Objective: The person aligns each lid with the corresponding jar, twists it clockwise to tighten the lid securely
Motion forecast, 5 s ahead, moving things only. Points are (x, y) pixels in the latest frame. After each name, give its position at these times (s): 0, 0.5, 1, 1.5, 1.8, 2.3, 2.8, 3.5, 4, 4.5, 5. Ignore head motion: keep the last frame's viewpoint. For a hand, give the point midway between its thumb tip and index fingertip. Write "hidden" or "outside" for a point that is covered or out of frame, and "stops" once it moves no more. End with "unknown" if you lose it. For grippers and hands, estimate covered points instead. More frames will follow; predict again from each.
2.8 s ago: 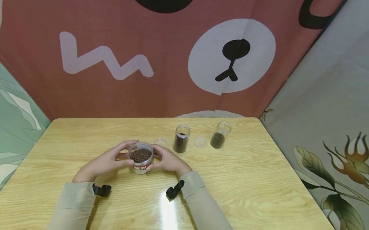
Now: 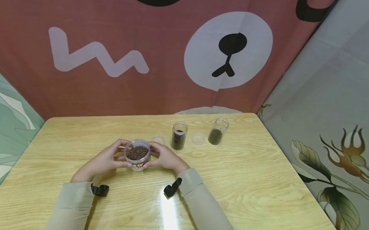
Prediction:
wide clear jar of coffee beans with red label: (138, 155) (135, 152) (131, 149) (128, 145) (127, 144) stops
left hand: (134, 155) (131, 152) (125, 149) (123, 145) (121, 143) (121, 143) (121, 141) (121, 138) (124, 137) (131, 139) (141, 141)
right hand: (143, 156) (141, 154) (136, 149) (134, 145) (133, 144) (133, 143) (136, 142) (150, 130) (168, 119) (187, 115) (181, 125)

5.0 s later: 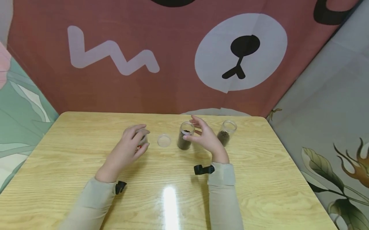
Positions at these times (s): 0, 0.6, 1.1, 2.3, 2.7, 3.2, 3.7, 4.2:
small round clear plastic lid: (164, 141) (164, 141) (164, 141) (169, 143) (169, 143) (167, 143) (166, 136) (164, 125)
left hand: (149, 139) (167, 142) (168, 140) (171, 142) (171, 144) (170, 142) (171, 134) (166, 124)
right hand: (189, 125) (188, 131) (188, 135) (187, 135) (187, 135) (187, 135) (184, 137) (184, 138)

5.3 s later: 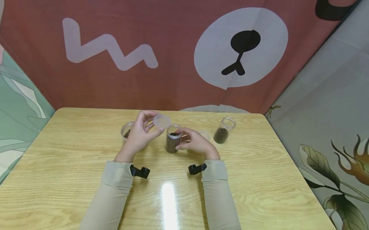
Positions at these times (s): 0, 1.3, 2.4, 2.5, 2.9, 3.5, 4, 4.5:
small round clear plastic lid: (162, 121) (172, 128) (172, 130) stops
left hand: (161, 122) (171, 132) (172, 134) (172, 134) (174, 128) (174, 129) stops

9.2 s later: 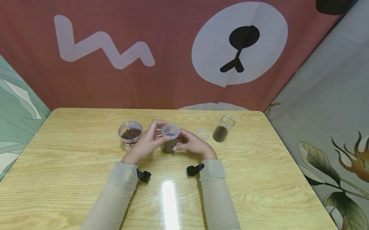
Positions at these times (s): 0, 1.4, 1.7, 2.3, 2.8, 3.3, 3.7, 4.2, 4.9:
tall clear jar of dark beans: (170, 141) (170, 141) (170, 142) (169, 141) (170, 140) (170, 138) (169, 134) stops
small round clear plastic lid: (171, 131) (171, 131) (171, 131) (170, 130) (170, 130) (170, 127) (170, 124) stops
right hand: (173, 142) (173, 143) (173, 143) (173, 143) (173, 143) (174, 141) (173, 137) (173, 136) (176, 133)

